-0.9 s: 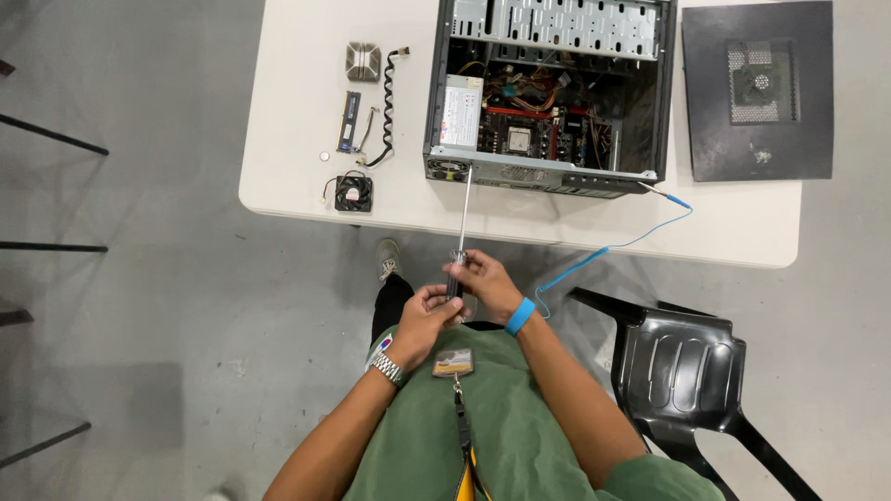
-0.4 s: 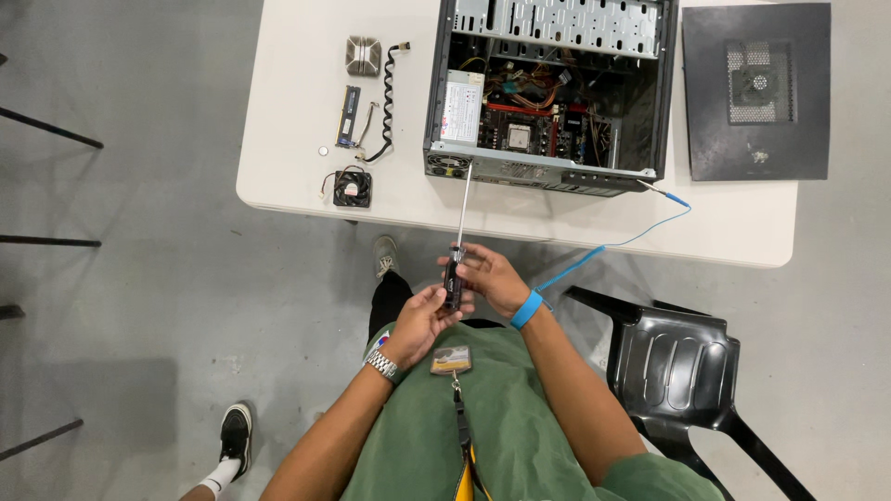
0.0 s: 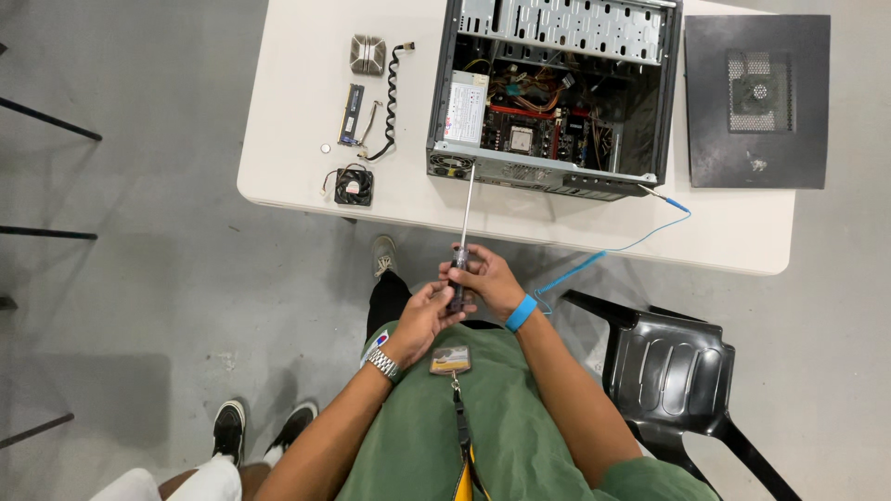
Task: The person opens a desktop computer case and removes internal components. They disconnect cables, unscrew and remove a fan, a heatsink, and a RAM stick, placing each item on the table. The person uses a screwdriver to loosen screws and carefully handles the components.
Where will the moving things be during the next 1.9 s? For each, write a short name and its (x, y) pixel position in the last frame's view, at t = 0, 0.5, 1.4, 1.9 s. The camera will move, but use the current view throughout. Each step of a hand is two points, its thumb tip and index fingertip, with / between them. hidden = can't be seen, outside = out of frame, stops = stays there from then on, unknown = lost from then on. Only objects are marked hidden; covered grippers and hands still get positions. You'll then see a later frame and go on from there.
long screwdriver with dark handle: (462, 250) (462, 252) (478, 268) (454, 247)
left hand: (453, 289)/(456, 286) (440, 252)/(446, 262) (422, 179)/(417, 176) (415, 189)/(409, 185)
right hand: (446, 273)/(452, 244) (457, 268)/(465, 248) (474, 288)/(483, 269) (452, 266)/(462, 246)

